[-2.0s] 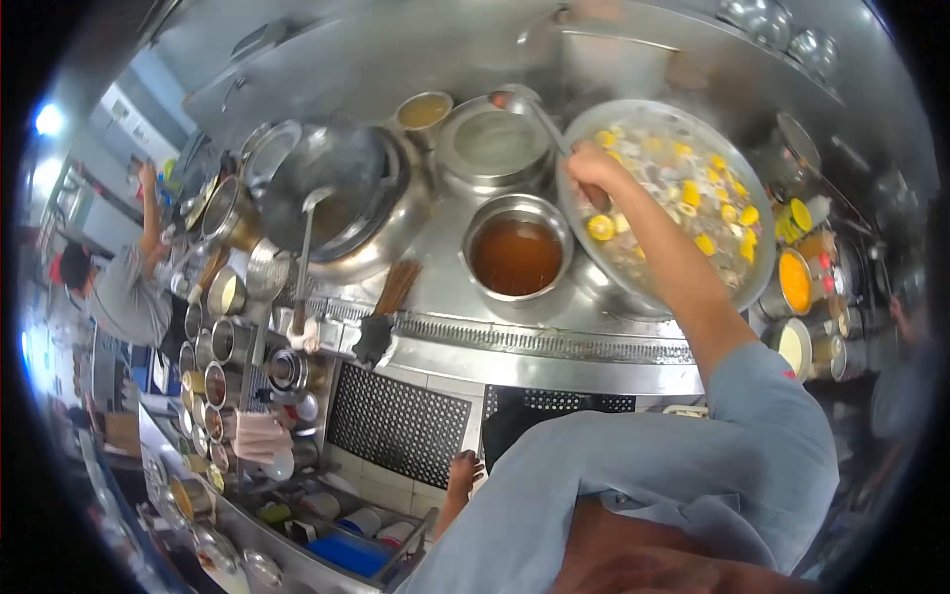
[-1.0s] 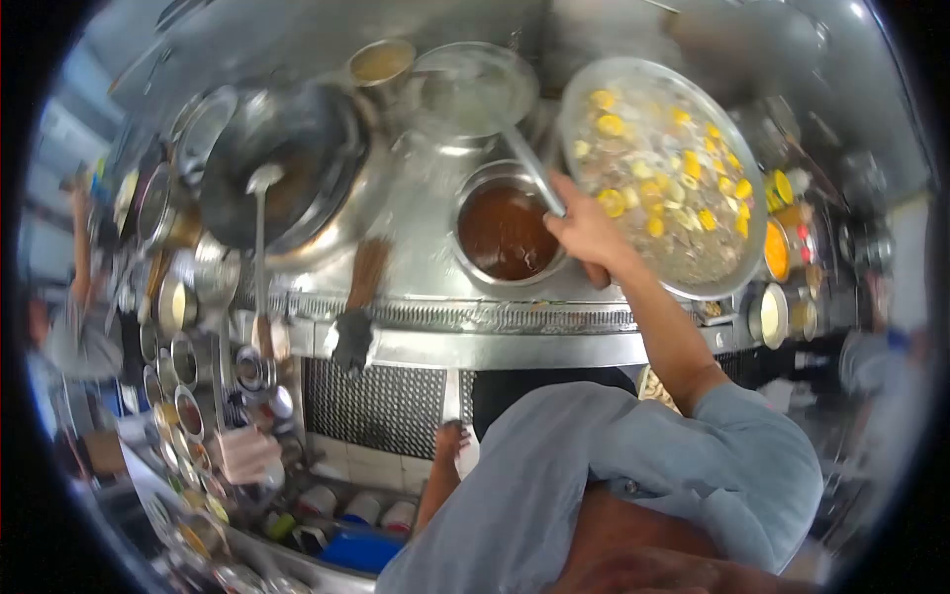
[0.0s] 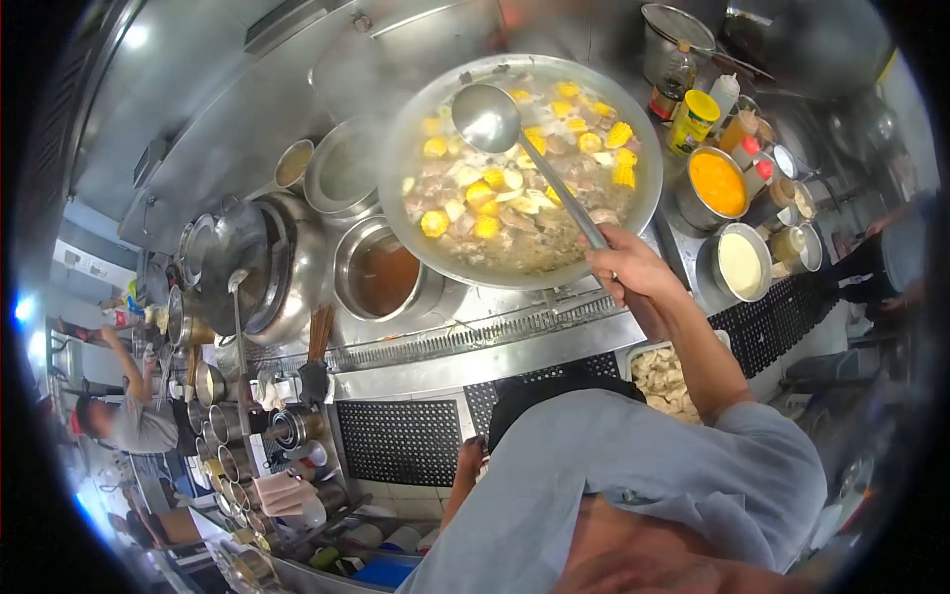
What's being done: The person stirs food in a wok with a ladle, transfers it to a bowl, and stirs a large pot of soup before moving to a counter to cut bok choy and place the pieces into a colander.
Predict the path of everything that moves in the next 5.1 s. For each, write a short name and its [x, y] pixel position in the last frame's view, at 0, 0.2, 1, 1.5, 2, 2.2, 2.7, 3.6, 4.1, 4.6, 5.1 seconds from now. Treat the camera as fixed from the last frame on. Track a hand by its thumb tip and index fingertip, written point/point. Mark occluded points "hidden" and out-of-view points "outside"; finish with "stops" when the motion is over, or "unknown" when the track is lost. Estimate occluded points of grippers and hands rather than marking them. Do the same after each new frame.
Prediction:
long steel ladle with wooden grip: [549, 178] [541, 185] [723, 294] [641, 194] [597, 183] [621, 203] [586, 175] [513, 150] [566, 156] [719, 208] [663, 246]
left hand: [484, 437]/[488, 438] [483, 450]/[486, 450] [479, 407]/[483, 410] [474, 425]/[478, 432] [475, 424]/[480, 425] [475, 416]/[479, 418] [470, 434]/[475, 437] [483, 456]/[479, 450] [468, 425]/[470, 423] [476, 408]/[476, 413] [481, 405]/[477, 412]
right hand: [592, 259]/[583, 246] [591, 257]/[579, 247] [717, 377]/[718, 355] [667, 278]/[667, 252] [652, 267]/[645, 217] [693, 286]/[687, 240] [644, 240]/[630, 213] [562, 172]/[539, 148] [672, 201]/[628, 161] [836, 292]/[804, 230] [727, 314]/[710, 273]

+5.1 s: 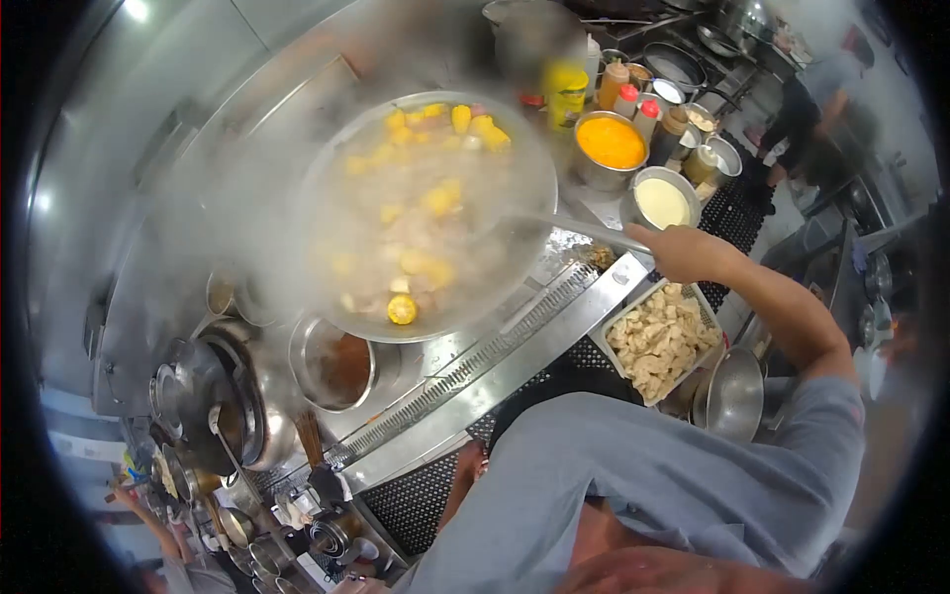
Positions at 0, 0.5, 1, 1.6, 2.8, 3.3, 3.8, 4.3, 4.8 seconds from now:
long steel ladle with wooden grip: [576, 227] [560, 147] [488, 175] [443, 192] [449, 176] [571, 244] [546, 268] [522, 240] [518, 185]
left hand: [485, 441]/[485, 449] [491, 462]/[488, 453] [497, 485]/[500, 487] [464, 473]/[469, 473] [523, 497]/[518, 497] [511, 514]/[506, 510] [494, 427]/[484, 410] [543, 297]/[529, 305] [558, 337]/[545, 326]
right hand: [665, 259]/[631, 230] [611, 213]/[614, 187] [517, 212]/[522, 216] [503, 233]/[504, 226] [550, 170]/[508, 151] [702, 269]/[662, 234] [618, 299]/[611, 277] [569, 258]/[562, 247] [572, 217]/[554, 200]

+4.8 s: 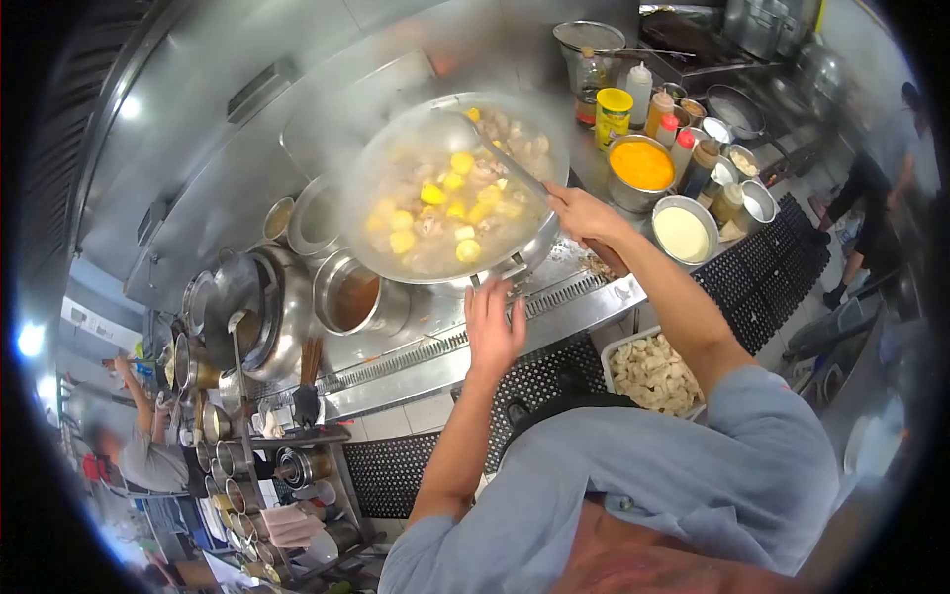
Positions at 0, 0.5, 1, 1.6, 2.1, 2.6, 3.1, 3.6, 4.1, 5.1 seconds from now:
long steel ladle with wooden grip: [517, 169] [506, 178] [483, 178] [454, 161] [479, 191] [459, 203] [487, 205] [569, 149] [520, 128] [468, 152]
left hand: [518, 301]/[508, 288] [490, 464]/[487, 463] [470, 450]/[474, 452] [469, 458]/[473, 459] [478, 467]/[478, 466] [474, 458]/[476, 458] [462, 457]/[467, 459] [474, 464]/[474, 463] [472, 452]/[471, 454] [489, 488]/[485, 488]
right hand: [556, 204]/[548, 189] [553, 209]/[538, 184] [513, 207]/[509, 184] [513, 190]/[498, 163] [524, 219]/[513, 192] [516, 246]/[510, 219] [543, 239]/[531, 213] [610, 194]/[605, 165] [541, 155]/[535, 133] [511, 186]/[498, 160]

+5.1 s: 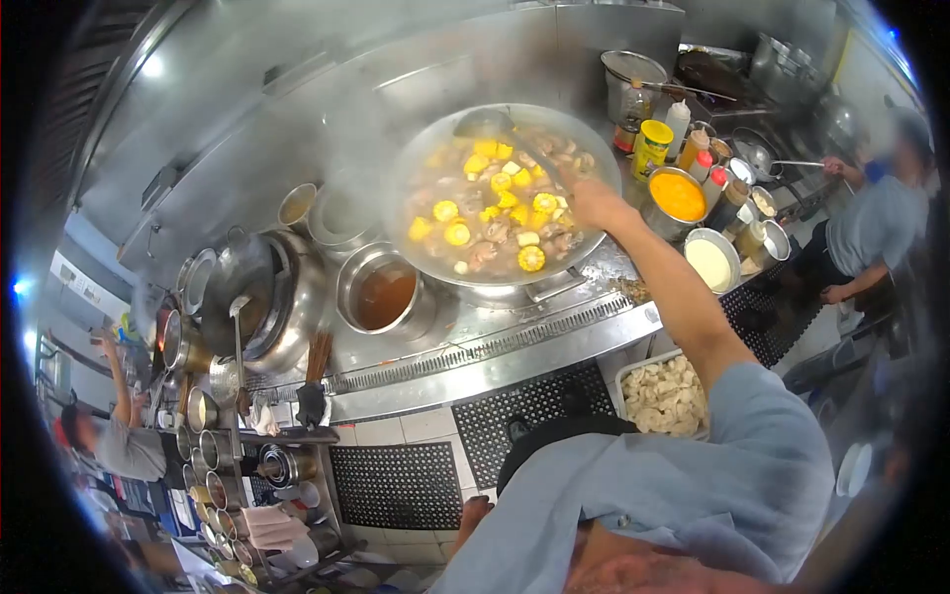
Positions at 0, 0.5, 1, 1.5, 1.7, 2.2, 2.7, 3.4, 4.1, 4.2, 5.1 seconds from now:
long steel ladle with wooden grip: [537, 160] [528, 181] [511, 154] [521, 175] [515, 161] [507, 164] [472, 185] [522, 229] [594, 257] [607, 253] [622, 200]
left hand: [497, 504]/[492, 503] [472, 458]/[474, 459] [499, 505]/[498, 503] [476, 463]/[479, 464] [483, 473]/[487, 474] [480, 479]/[485, 477] [485, 487]/[488, 485] [485, 482]/[487, 479] [483, 461]/[487, 461] [489, 464]/[491, 465] [486, 466]/[486, 469]
right hand: [578, 199]/[565, 173] [554, 214]/[547, 192] [537, 185]/[532, 161] [570, 196]/[549, 173] [559, 195]/[539, 172] [547, 194]/[531, 167] [538, 214]/[511, 192] [574, 282]/[561, 250] [649, 323]/[636, 289] [662, 325]/[651, 290] [645, 239]/[644, 203]

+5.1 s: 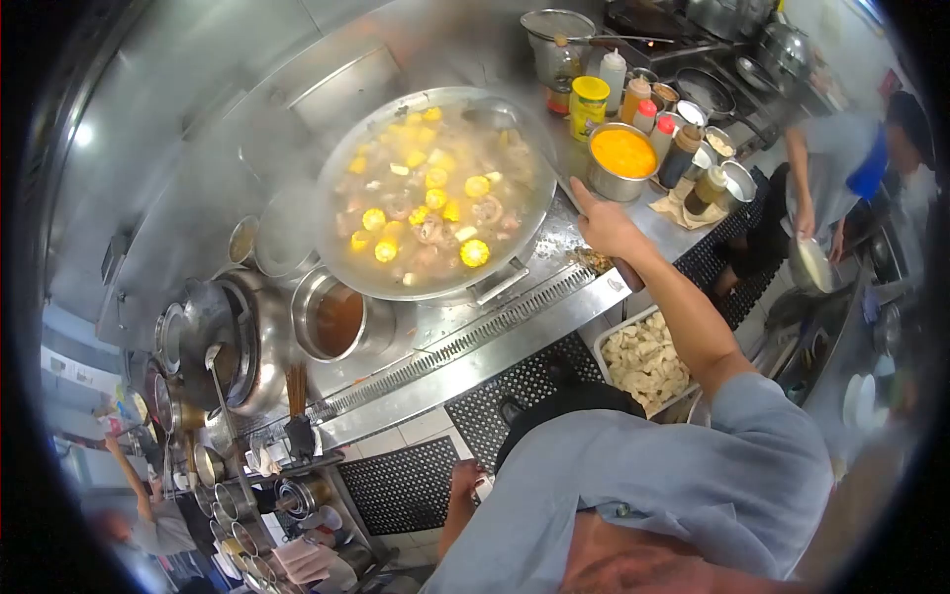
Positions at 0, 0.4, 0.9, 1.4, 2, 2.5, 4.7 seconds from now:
long steel ladle with wooden grip: [555, 175] [511, 137] [471, 146] [460, 202] [462, 209] [447, 150] hidden
left hand: [480, 462]/[481, 465] [481, 454]/[486, 454] [513, 490]/[511, 487] [487, 501]/[491, 501] [490, 515]/[489, 517] outside unknown
right hand: [588, 214]/[581, 174] [540, 165]/[522, 130] [518, 194]/[502, 161] [498, 271]/[490, 241] [483, 277]/[476, 256] [510, 212]/[506, 206] unknown

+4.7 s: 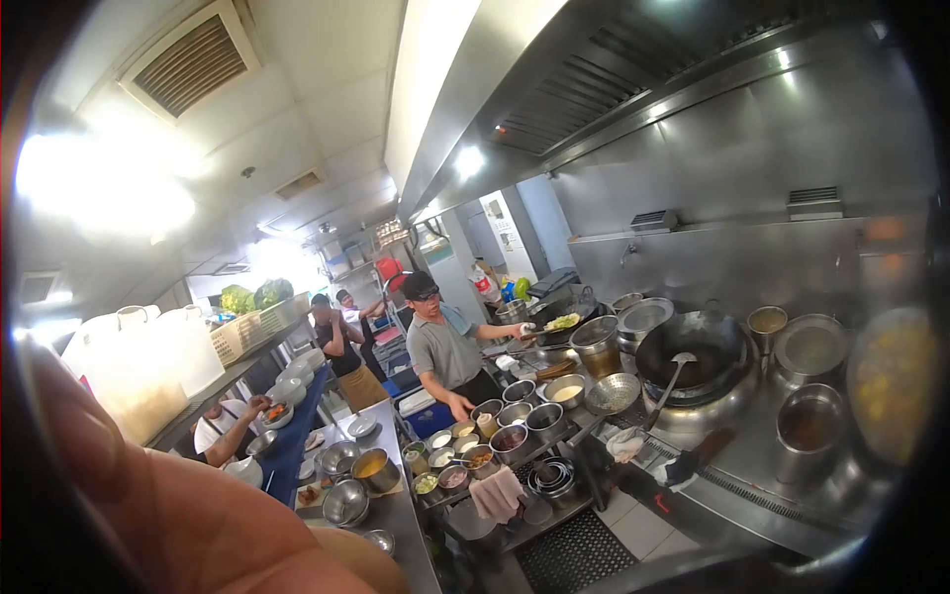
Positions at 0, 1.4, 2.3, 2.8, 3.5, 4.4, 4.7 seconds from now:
left hand: [307, 505]/[283, 480] outside [770, 590]/[767, 589] [694, 582]/[687, 579] unknown

